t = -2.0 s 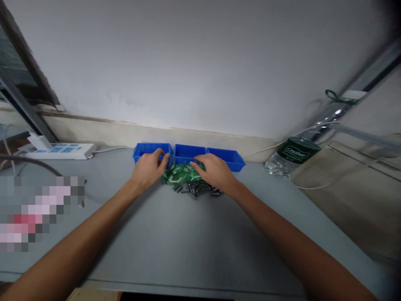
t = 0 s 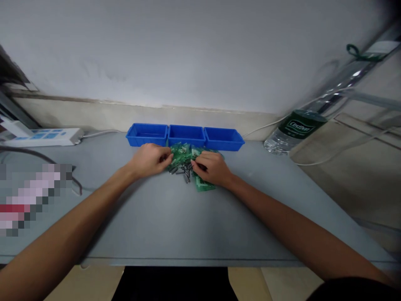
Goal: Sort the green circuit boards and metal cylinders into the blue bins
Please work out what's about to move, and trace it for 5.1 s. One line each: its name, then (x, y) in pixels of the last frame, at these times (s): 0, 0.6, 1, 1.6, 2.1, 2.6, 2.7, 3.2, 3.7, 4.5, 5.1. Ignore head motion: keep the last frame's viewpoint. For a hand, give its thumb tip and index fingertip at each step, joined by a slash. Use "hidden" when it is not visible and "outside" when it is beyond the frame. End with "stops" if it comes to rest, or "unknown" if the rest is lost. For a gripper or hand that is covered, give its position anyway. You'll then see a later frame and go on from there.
green bagged circuit board: (204, 182) (194, 185) (193, 183) (204, 167) (192, 167) (186, 155) (186, 155) (179, 145) (166, 141) (150, 135) (150, 135)
left hand: (171, 156)/(163, 164) (173, 158)/(164, 165) (173, 158)/(165, 165) (180, 158)/(170, 165) (189, 160)/(188, 168) (188, 159)/(177, 163) (187, 159)/(176, 164) (177, 142)/(169, 154) (163, 136)/(166, 139) (175, 145)/(177, 150) (176, 147)/(178, 152)
right hand: (192, 162)/(200, 171) (183, 189)/(187, 182) (182, 186)/(188, 181) (201, 142)/(211, 157) (190, 144)/(193, 153) (186, 157)/(195, 159) (186, 157)/(197, 160) (191, 150)/(191, 153) (202, 155)/(198, 150) (208, 152)/(199, 145) (211, 148)/(203, 139)

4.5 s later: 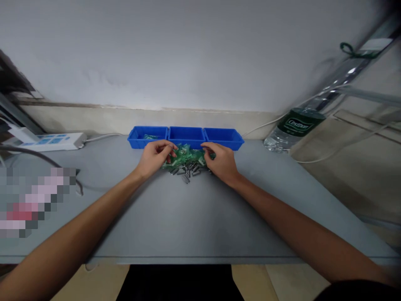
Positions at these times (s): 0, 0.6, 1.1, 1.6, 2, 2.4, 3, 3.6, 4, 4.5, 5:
green bagged circuit board: hidden (203, 157) (187, 156) (187, 156) (183, 147) (169, 143) (149, 138) (149, 138) (149, 138) (149, 138) hidden
green bagged circuit board: hidden hidden hidden hidden hidden hidden hidden (196, 153) (189, 155) (189, 155) (170, 134)
left hand: (175, 146)/(177, 151) (176, 148)/(179, 153) (189, 161)/(178, 168) (189, 161)/(177, 171) (184, 149)/(176, 162) (157, 135)/(160, 133) (168, 145)/(172, 144) (178, 150)/(180, 148) (189, 159)/(181, 166) (188, 160)/(179, 168) (169, 136)/(166, 145)
right hand: (208, 152)/(199, 146) (210, 148)/(202, 140) (191, 157)/(193, 145) (191, 156)/(193, 149) (193, 156)/(195, 148) (201, 153)/(197, 147) (204, 159)/(195, 149) (200, 148)/(197, 145) (194, 154)/(198, 148) (191, 160)/(194, 152) (200, 153)/(198, 149)

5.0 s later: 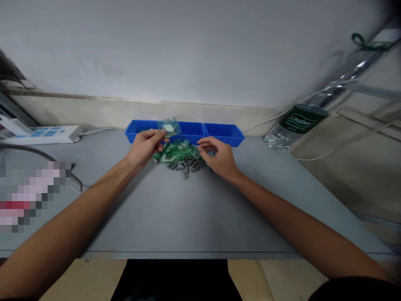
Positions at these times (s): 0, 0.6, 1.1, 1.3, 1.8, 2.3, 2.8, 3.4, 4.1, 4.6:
green bagged circuit board: hidden (204, 154) (202, 148) (200, 143) (190, 147) (189, 149) (165, 124) hidden hidden hidden
green bagged circuit board: hidden hidden hidden hidden hidden hidden hidden (202, 156) (199, 151) (192, 153)
left hand: (168, 130)/(165, 140) (158, 130)/(160, 128) (168, 134)/(169, 137) (173, 137)/(174, 141) (190, 156)/(182, 162) (189, 155)/(181, 161) (164, 129)/(165, 133) (156, 131)/(162, 128) (171, 139)/(176, 141) (188, 155)/(187, 148)
right hand: (199, 148)/(197, 144) (202, 155)/(194, 147) (203, 146)/(201, 137) (204, 141)/(206, 133) (196, 147)/(197, 136) (192, 151)/(194, 147) (197, 148)/(196, 143) (197, 157)/(190, 149) (201, 146)/(195, 144) (195, 146)/(196, 144)

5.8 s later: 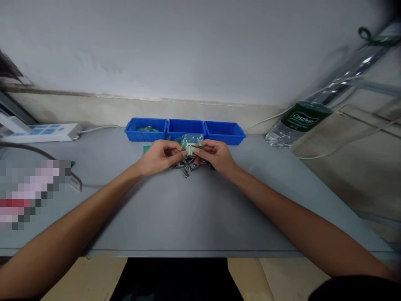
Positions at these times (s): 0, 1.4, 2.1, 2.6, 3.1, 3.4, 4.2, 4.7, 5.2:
green bagged circuit board: (191, 145) (146, 128) hidden hidden hidden hidden hidden hidden hidden
green bagged circuit board: hidden (167, 151) (173, 134) (188, 148) (190, 144) (168, 130) hidden hidden hidden
green bagged circuit board: hidden hidden hidden hidden hidden hidden (168, 149) (164, 137) (186, 146)
left hand: (189, 154)/(181, 162) (168, 149)/(171, 139) (166, 131)/(168, 126) (188, 144)/(184, 134) (191, 151)/(183, 158) (171, 127)/(167, 137) (171, 150)/(173, 144) (168, 134)/(167, 132) (191, 155)/(186, 144)
right hand: (192, 150)/(193, 150) (197, 140)/(196, 148) (197, 142)/(196, 146) (192, 149)/(193, 148) (194, 146)/(196, 143) (199, 140)/(198, 140) (198, 140)/(198, 142) (198, 140)/(198, 142) (190, 151)/(193, 154)

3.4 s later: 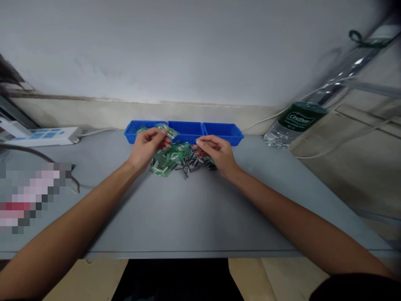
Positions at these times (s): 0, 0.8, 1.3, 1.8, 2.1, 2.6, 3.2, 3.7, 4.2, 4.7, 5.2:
green bagged circuit board: hidden (167, 151) (163, 139) (184, 148) (186, 145) (181, 136) (150, 132) hidden hidden hidden hidden
green bagged circuit board: hidden hidden hidden hidden hidden hidden hidden hidden (168, 153) (170, 146) (186, 153)
left hand: (170, 129)/(166, 139) (170, 151)/(172, 146) (167, 136)/(166, 134) (189, 156)/(185, 146) (188, 156)/(182, 155) (179, 140)/(175, 135) (141, 137)/(144, 134) (166, 145)/(168, 141) (168, 153)/(173, 147) (168, 141)/(171, 140) (186, 155)/(183, 151)
right hand: (197, 142)/(197, 142) (197, 142)/(197, 143) (196, 142)/(196, 143) (189, 153)/(191, 155) (190, 151)/(194, 155) (191, 148)/(190, 151) (194, 146)/(190, 151) (195, 146)/(191, 152) (193, 148)/(190, 155) (191, 150)/(188, 149) (187, 155)/(189, 157)

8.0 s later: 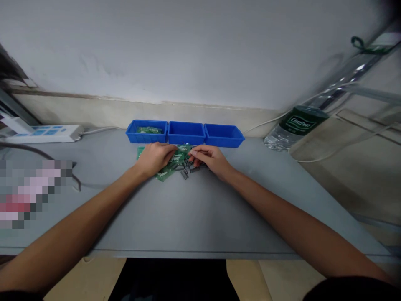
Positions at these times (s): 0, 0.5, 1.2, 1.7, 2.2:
green bagged circuit board: (177, 154) (183, 146) (182, 152) (159, 129) (152, 129)
left hand: (174, 151)/(176, 151) (180, 143)/(177, 141) (180, 149)/(179, 144) (153, 128)/(159, 128) (149, 142)/(152, 136)
right hand: (190, 152)/(189, 156) (188, 153)/(189, 147) (189, 152)/(189, 152) (189, 152)/(189, 155) (189, 153)/(189, 157)

